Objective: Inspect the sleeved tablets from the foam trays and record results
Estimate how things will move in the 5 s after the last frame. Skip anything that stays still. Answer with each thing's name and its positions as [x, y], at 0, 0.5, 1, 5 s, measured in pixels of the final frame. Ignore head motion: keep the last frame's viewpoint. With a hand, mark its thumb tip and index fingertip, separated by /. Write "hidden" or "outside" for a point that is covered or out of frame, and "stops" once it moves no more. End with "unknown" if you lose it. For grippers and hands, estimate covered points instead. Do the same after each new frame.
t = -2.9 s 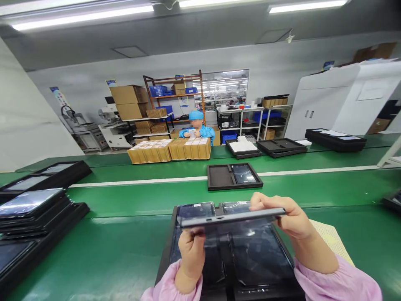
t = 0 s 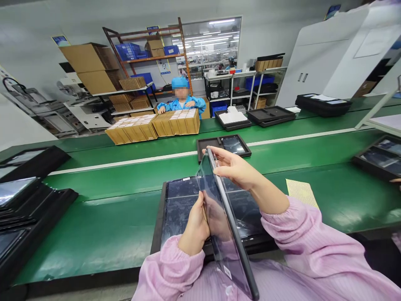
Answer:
dark tablet in clear sleeve: [226, 222] [238, 192] [214, 194] [275, 166]
black two-slot foam tray: [223, 147] [223, 147] [223, 147] [347, 183]
dark tablet in clear sleeve: [234, 145] [234, 145] [234, 145] [378, 193]
left hand: [205, 190]/[211, 193] [176, 188]/[185, 186] [183, 182]/[193, 183] [305, 141]/[290, 142]
right hand: [211, 173]/[204, 147] [233, 177]/[228, 172] [211, 186]/[212, 187] [368, 219]/[371, 225]

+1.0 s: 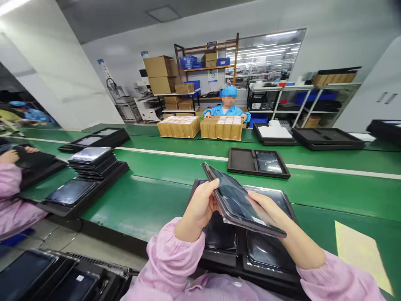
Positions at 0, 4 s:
dark tablet in clear sleeve: [241, 203] [321, 196]
black two-slot foam tray: [257, 162] outside
dark tablet in clear sleeve: [269, 161] outside
left hand: [221, 180]/[228, 185] [379, 177]/[352, 173]
right hand: [243, 193]/[243, 195] outside

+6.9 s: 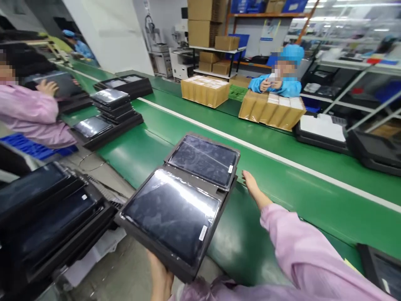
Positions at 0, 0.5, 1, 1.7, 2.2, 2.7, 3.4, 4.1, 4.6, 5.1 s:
dark tablet in clear sleeve: [204, 160] [222, 182] [293, 224] [292, 221] [290, 212] [288, 202] [292, 215] [293, 224] [309, 196] [297, 216]
dark tablet in clear sleeve: [172, 211] [166, 221] [214, 203] [223, 204] [223, 204] [220, 206] [220, 206] [219, 189] stops
flat black foam tray: [188, 186] [195, 200] [248, 213] [256, 213] [254, 209] [254, 209] [254, 209] [241, 201] [265, 215] [265, 215]
clear plastic film with label: [172, 211] [166, 221] [214, 203] [223, 204] [192, 172] [218, 207] [219, 205] [220, 188] stops
clear plastic film with label: [204, 160] [222, 182] [292, 224] [293, 223] [290, 211] [290, 211] [290, 211] [299, 222] [312, 241] [301, 209]
right hand: [239, 170]/[237, 172] [257, 195]/[249, 201] [317, 267]/[308, 258] [266, 200]/[261, 193] [277, 193]/[274, 191] [231, 198]/[229, 173] [283, 227]/[273, 209] [296, 175]/[292, 174] [395, 258]/[363, 241] [315, 225]/[314, 230]

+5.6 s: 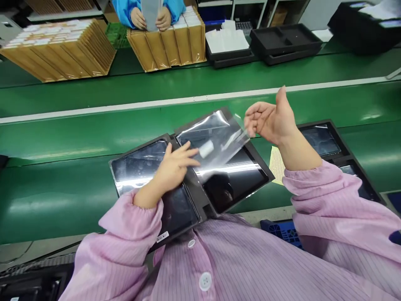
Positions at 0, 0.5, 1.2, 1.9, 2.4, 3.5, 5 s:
dark tablet in clear sleeve: [224, 163] [229, 170] [163, 201] [119, 205] [103, 285] [133, 195] [153, 182]
dark tablet in clear sleeve: [150, 186] [150, 186] [159, 209] [108, 192] [88, 275] [125, 185] [154, 177]
clear plastic film with label: [214, 146] [226, 174] [151, 211] hidden hidden hidden hidden
left hand: [184, 168]/[201, 172] [205, 220]/[216, 202] [128, 209]/[119, 192] [86, 241]/[86, 216] unknown
right hand: [272, 89]/[239, 123] [228, 151]/[231, 151] [161, 178]/[171, 172] [133, 229]/[153, 178] [162, 278]/[148, 224] [154, 217]/[142, 183] unknown

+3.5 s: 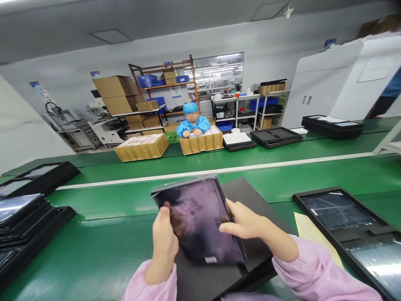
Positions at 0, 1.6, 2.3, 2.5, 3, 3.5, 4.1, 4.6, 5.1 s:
dark tablet in clear sleeve: [200, 222] [207, 219] [207, 242] [207, 243] [208, 244] [209, 247] stops
dark tablet in clear sleeve: [198, 213] [209, 214] [212, 238] [213, 239] [213, 241] [214, 243] stops
left hand: [171, 209]/[177, 215] [201, 206]/[196, 202] [195, 206]/[190, 195] [196, 206]/[191, 195] [196, 207]/[191, 194] stops

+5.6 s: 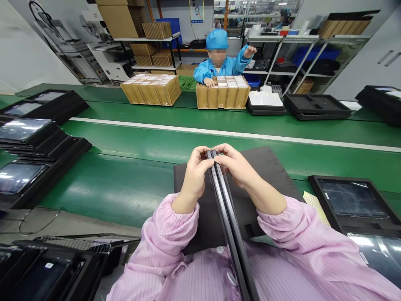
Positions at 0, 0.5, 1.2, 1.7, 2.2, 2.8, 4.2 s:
dark tablet in clear sleeve: [226, 222] [232, 227] [236, 226] [234, 226] [235, 224] [256, 225] [255, 225]
dark tablet in clear sleeve: [233, 221] [239, 226] [245, 223] [241, 224] [242, 222] [271, 224] [267, 225]
left hand: [213, 159]/[209, 151] [222, 232]/[215, 196] [233, 223]/[226, 193] [233, 224]/[227, 211] [230, 204]/[217, 180] [248, 162]/[236, 156] [244, 162]/[233, 156]
right hand: [213, 158]/[213, 152] [237, 214]/[231, 197] [240, 211]/[237, 194] [240, 212]/[233, 194] [241, 211]/[233, 193] [269, 230]/[266, 210] [270, 238]/[274, 231]

